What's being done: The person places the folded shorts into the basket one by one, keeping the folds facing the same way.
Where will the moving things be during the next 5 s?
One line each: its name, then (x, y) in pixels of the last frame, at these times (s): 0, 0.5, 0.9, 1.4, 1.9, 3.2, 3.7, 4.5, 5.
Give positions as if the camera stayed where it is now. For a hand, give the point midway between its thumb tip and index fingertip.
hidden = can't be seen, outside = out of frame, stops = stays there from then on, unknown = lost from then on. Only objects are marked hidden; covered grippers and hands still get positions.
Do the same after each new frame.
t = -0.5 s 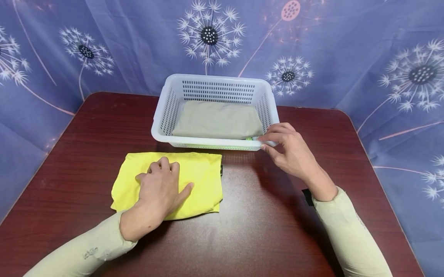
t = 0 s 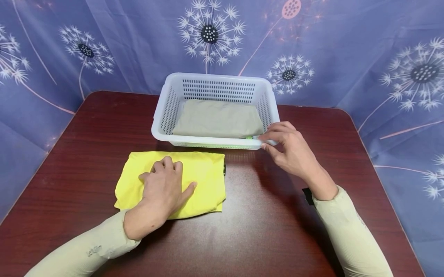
folded yellow shorts: (172, 184) (176, 184) (178, 184) (181, 184) (182, 184) (189, 182) (191, 183) (194, 182) (196, 182)
left hand: (185, 178) (189, 178) (192, 178) (193, 178) (195, 177) (201, 177) (203, 177) (206, 176) (207, 176)

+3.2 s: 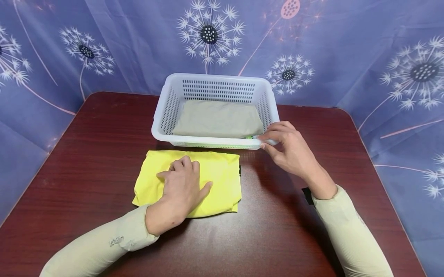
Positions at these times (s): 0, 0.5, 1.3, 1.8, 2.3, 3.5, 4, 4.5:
folded yellow shorts: (189, 182) (191, 183) (194, 182) (196, 182) (198, 182) (209, 181) stops
left hand: (201, 177) (203, 177) (206, 176) (207, 176) (210, 176) (221, 174) stops

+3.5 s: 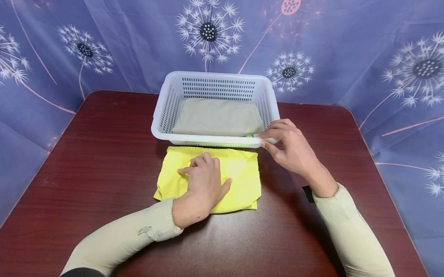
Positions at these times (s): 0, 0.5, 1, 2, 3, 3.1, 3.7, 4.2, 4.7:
left hand: (221, 173) (223, 172) (223, 172) (219, 175) (197, 164) (193, 164) (170, 164) (169, 163) (172, 167)
right hand: (263, 141) (263, 141) (263, 141) (263, 141) (271, 136) (275, 136) (288, 141) (282, 149) (277, 154)

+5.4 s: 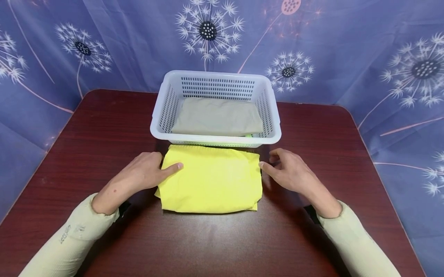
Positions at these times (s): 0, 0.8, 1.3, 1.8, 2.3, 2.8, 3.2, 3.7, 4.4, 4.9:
left hand: (172, 171) (175, 172) (175, 174) (175, 174) (175, 176) (177, 174) (178, 172) (183, 175) (178, 177) (184, 177)
right hand: (268, 159) (260, 168) (258, 169) (254, 171) stops

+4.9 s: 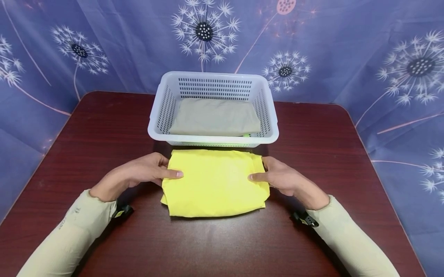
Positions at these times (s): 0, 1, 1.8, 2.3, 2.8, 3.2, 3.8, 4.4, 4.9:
left hand: (182, 178) (182, 179) (180, 179) (179, 179) (177, 179) (177, 179) (175, 179) (174, 177) (176, 171)
right hand: (250, 174) (250, 170) (252, 171) (253, 171) (255, 172) (257, 172) (260, 172) (263, 170) (265, 166)

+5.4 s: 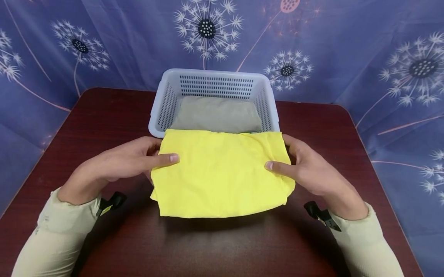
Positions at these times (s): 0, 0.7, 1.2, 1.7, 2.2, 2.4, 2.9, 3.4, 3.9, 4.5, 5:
folded yellow shorts: (222, 173) (223, 160) (223, 152) (223, 144) (224, 137) (223, 135) (223, 127) (225, 121) (223, 114) (222, 105) (222, 99)
left hand: (181, 160) (174, 146) (175, 138) (178, 130) (182, 123) (183, 120) (185, 112) (183, 108) (183, 100) (182, 91) (181, 85)
right hand: (267, 156) (266, 145) (265, 136) (265, 128) (265, 122) (264, 120) (264, 113) (264, 106) (262, 99) (262, 91) (262, 84)

